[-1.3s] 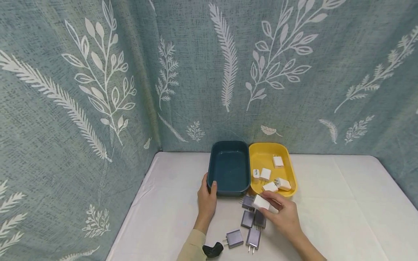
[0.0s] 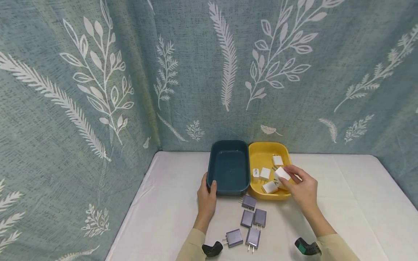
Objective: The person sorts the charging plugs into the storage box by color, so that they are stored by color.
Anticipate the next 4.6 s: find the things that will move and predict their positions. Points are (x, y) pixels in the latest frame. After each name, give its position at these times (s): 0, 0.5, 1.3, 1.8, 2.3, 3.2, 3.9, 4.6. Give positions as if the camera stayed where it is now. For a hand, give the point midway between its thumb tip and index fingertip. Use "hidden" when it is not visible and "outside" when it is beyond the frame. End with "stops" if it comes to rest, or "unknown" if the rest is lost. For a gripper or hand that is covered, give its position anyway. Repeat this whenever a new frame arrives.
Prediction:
white charging plug: (282, 175) (283, 166) (275, 169) stops
right hand: (272, 171) (273, 163) (277, 163) (277, 163) (276, 166) (274, 173) (268, 183) (261, 196)

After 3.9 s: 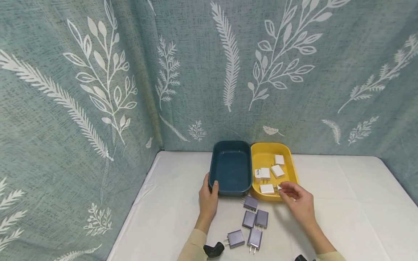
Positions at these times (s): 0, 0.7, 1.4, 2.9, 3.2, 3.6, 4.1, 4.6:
right hand: (270, 186) (262, 199) (257, 207) (253, 214) stops

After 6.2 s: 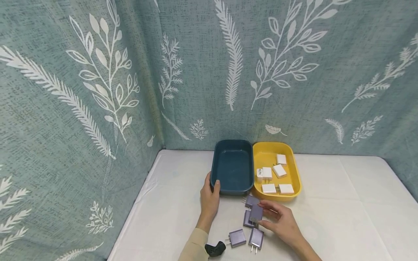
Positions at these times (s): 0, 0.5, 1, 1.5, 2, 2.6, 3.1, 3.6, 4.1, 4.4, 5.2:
purple-gray charging plug: (256, 213) (252, 209) (250, 204) (247, 197) (244, 191) (243, 185) (241, 182) (238, 179) (236, 176) (234, 176) (230, 176)
right hand: (249, 209) (245, 205) (243, 200) (240, 194) (237, 189) (235, 183) (234, 180) (230, 177) (228, 174) (228, 174) (234, 177)

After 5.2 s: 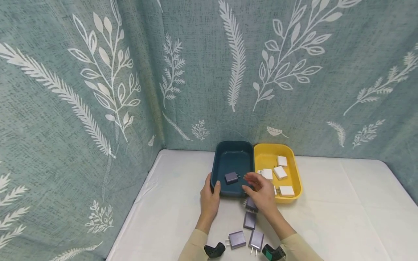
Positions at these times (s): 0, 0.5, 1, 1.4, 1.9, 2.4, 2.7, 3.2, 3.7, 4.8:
right hand: (235, 179) (235, 183) (236, 189) (239, 194) (239, 196) (241, 199) (242, 200) (243, 202) (244, 202) (245, 205)

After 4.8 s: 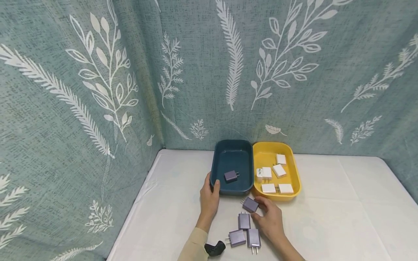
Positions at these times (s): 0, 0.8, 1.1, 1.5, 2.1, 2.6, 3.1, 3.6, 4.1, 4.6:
purple-gray charging plug: (251, 205) (249, 204) (249, 204) (248, 204) (244, 203) (241, 200) (240, 196) (241, 193) (242, 188) (242, 182)
right hand: (245, 203) (243, 203) (242, 203) (241, 202) (237, 202) (234, 200) (234, 196) (234, 192) (236, 187) (236, 182)

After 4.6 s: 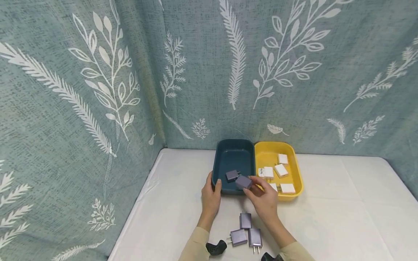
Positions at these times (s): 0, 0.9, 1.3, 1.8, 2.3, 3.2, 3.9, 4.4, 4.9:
purple-gray charging plug: (246, 220) (246, 220) (246, 220) (246, 220) (246, 220) (246, 220) (246, 220) (245, 220) (247, 211)
right hand: (237, 182) (240, 183) (240, 186) (241, 189) (239, 196) (238, 205) (235, 211) (236, 212) (240, 206)

